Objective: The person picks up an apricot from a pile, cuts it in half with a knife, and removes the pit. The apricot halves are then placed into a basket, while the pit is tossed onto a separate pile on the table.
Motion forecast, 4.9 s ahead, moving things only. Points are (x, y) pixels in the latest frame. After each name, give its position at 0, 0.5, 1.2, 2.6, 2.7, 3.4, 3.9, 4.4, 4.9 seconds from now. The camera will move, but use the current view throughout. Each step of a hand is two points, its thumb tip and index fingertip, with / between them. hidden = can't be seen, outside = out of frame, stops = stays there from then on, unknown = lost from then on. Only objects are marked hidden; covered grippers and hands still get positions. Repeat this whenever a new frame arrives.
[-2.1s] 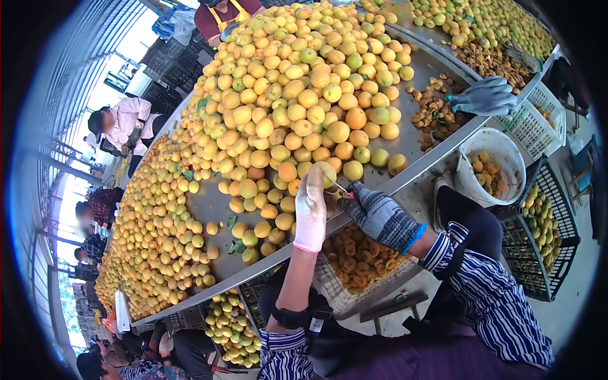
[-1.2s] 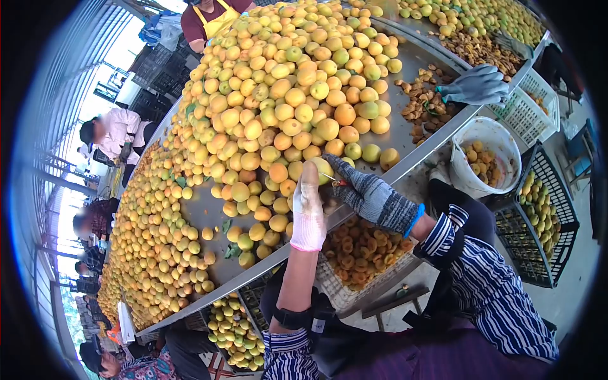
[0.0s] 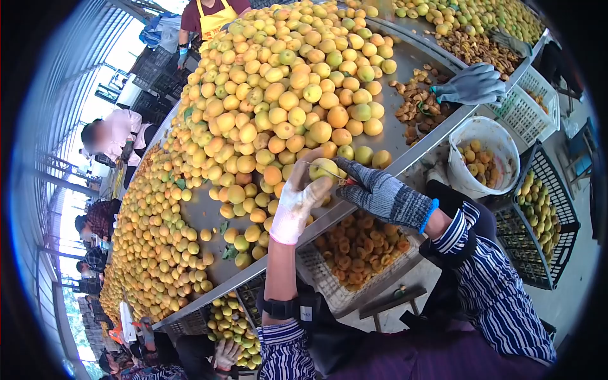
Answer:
yellow-green apricot: (323, 171) (294, 161) (297, 166) (311, 169) (311, 170) (315, 170) (321, 175) (300, 182) (293, 187)
curved knife with red handle: (343, 179) (339, 173) (333, 180) (338, 182) (338, 184) (336, 184) (341, 184) (322, 192) (318, 195)
left hand: (329, 179)/(324, 156) (288, 161)/(298, 155) (277, 162)/(297, 153) (295, 161)/(314, 167) (308, 162)/(310, 162) (300, 160)/(319, 174) (326, 175)/(314, 167) (303, 178)/(296, 172) (295, 183)/(289, 177)
right hand: (341, 193)/(341, 160) (347, 194)/(343, 171) (341, 201)/(339, 187) (340, 196)/(341, 193) (341, 197)/(342, 191) (337, 198)/(338, 184) (339, 195)/(337, 163) (323, 205)/(318, 169) (317, 208)/(313, 176)

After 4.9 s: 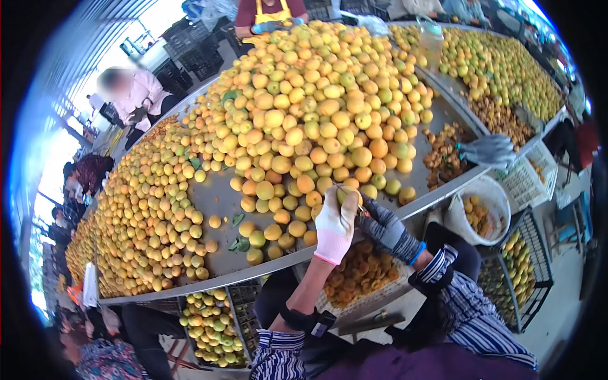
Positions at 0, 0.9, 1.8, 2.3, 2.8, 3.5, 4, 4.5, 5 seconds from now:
yellow-green apricot: (349, 199) (338, 180) (317, 170) (267, 182) (300, 183) (355, 182) (310, 179) (319, 186) (321, 186)
curved knife with red handle: (362, 211) (356, 192) (352, 181) (387, 150) (378, 162) (373, 170) (363, 189) (352, 198) (354, 201)
left hand: (355, 196)/(345, 189) (344, 176)/(333, 175) (316, 170)/(307, 161) (269, 191)/(259, 171) (314, 195)/(295, 169) (356, 197)/(345, 174) (291, 176)/(310, 163) (308, 175)/(320, 173) (316, 179)/(321, 176)
right hand: (362, 222)/(359, 194) (354, 202)/(351, 178) (356, 200)/(354, 174) (384, 163)/(373, 162) (376, 178)/(368, 177) (369, 184)/(371, 198) (370, 208)/(363, 202) (362, 219)/(359, 212) (361, 220)/(362, 213)

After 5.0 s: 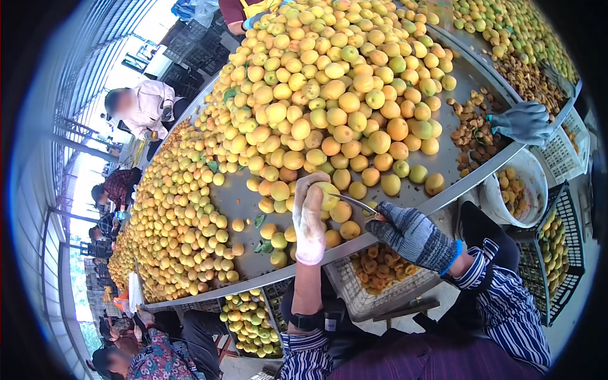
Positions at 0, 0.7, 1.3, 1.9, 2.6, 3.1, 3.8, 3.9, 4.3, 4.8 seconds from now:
yellow-green apricot: (325, 196) (331, 194) (346, 182) (354, 183) (360, 177) (364, 183) (366, 187) (363, 185) (365, 185) (368, 189)
curved knife with red handle: (366, 208) (365, 207) (374, 194) (384, 193) (383, 189) (378, 196) (380, 196) (379, 193) (381, 197) (381, 201)
left hand: (316, 191)/(325, 183) (313, 187)/(330, 186) (330, 178)/(346, 187) (357, 188)/(353, 175) (354, 174)/(357, 179) (346, 170)/(368, 182) (354, 176)/(372, 186) (357, 177)/(366, 183) (350, 182)/(368, 189) (352, 191)/(367, 191)
right hand: (374, 230)/(377, 220) (371, 228)/(377, 220) (379, 211)/(384, 208) (384, 212)/(390, 214) (385, 210)/(391, 202) (382, 214)/(390, 206) (381, 212)/(388, 205) (379, 210)/(387, 204) (382, 211)/(388, 202) (384, 219)/(389, 203)

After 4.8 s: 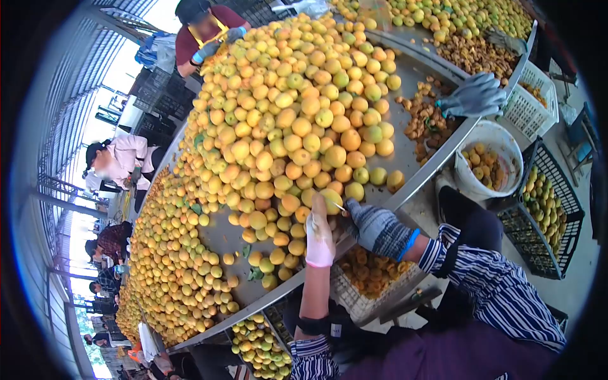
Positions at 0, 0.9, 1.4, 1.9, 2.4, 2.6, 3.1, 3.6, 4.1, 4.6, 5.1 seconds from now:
yellow-green apricot: (329, 201) (319, 196) (321, 197) (317, 201) (325, 191) (307, 195) (298, 204) (300, 205) (305, 205) (304, 205) (340, 196)
curved knife with red handle: (343, 209) (338, 205) (338, 204) (335, 210) (340, 202) (338, 204) (333, 214) (333, 211) (336, 212) (339, 195) (347, 164)
left hand: (314, 206)/(330, 204) (304, 193)/(323, 197) (309, 199)/(323, 203) (311, 202)/(311, 194) (326, 208)/(318, 198) (315, 202)/(301, 189) (312, 213)/(283, 196) (316, 215)/(285, 197) (320, 217)/(293, 197) (322, 210)/(294, 199) (329, 204)/(326, 196)
right hand: (349, 225)/(351, 209) (344, 222)/(341, 198) (344, 221)/(339, 189) (337, 221)/(332, 185) (344, 214)/(336, 175) (347, 218)/(334, 181) (343, 229)/(340, 214) (342, 228)/(342, 215) (347, 226)/(344, 212) (342, 217)/(342, 216) (349, 178)/(351, 189)

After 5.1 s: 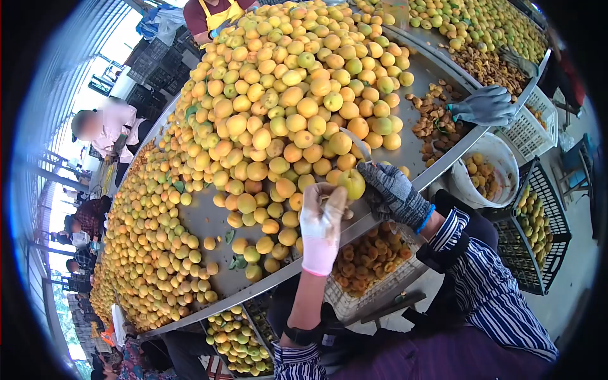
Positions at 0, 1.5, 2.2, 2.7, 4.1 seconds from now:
yellow-green apricot: (351, 184) (300, 192) (302, 192) (307, 189) (327, 190)
curved knife with red handle: (362, 150) (343, 201) (344, 204) (337, 207) (343, 200)
left hand: (340, 191)/(333, 183) (279, 189)/(299, 174) (287, 188)/(299, 174) (287, 187)/(308, 180) (307, 183)/(323, 187)
right hand: (364, 165)/(362, 178) (354, 221)/(359, 210) (355, 222)/(359, 213) (343, 225)/(352, 219) (348, 215)/(354, 206)

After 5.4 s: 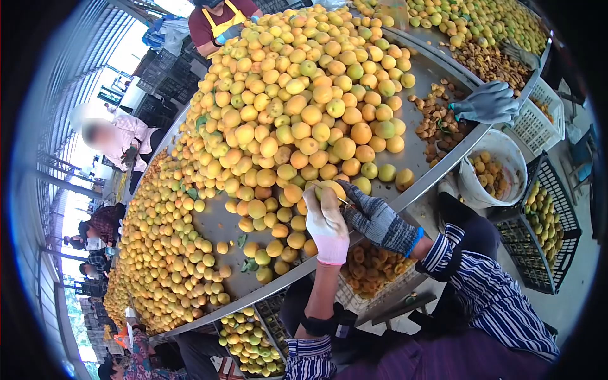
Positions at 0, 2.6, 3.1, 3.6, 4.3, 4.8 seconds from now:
yellow-green apricot: (332, 194) hidden (314, 194) (329, 195) (346, 205) (347, 203)
curved knife with red handle: (346, 203) hidden (389, 153) (351, 211) (365, 212) (386, 179)

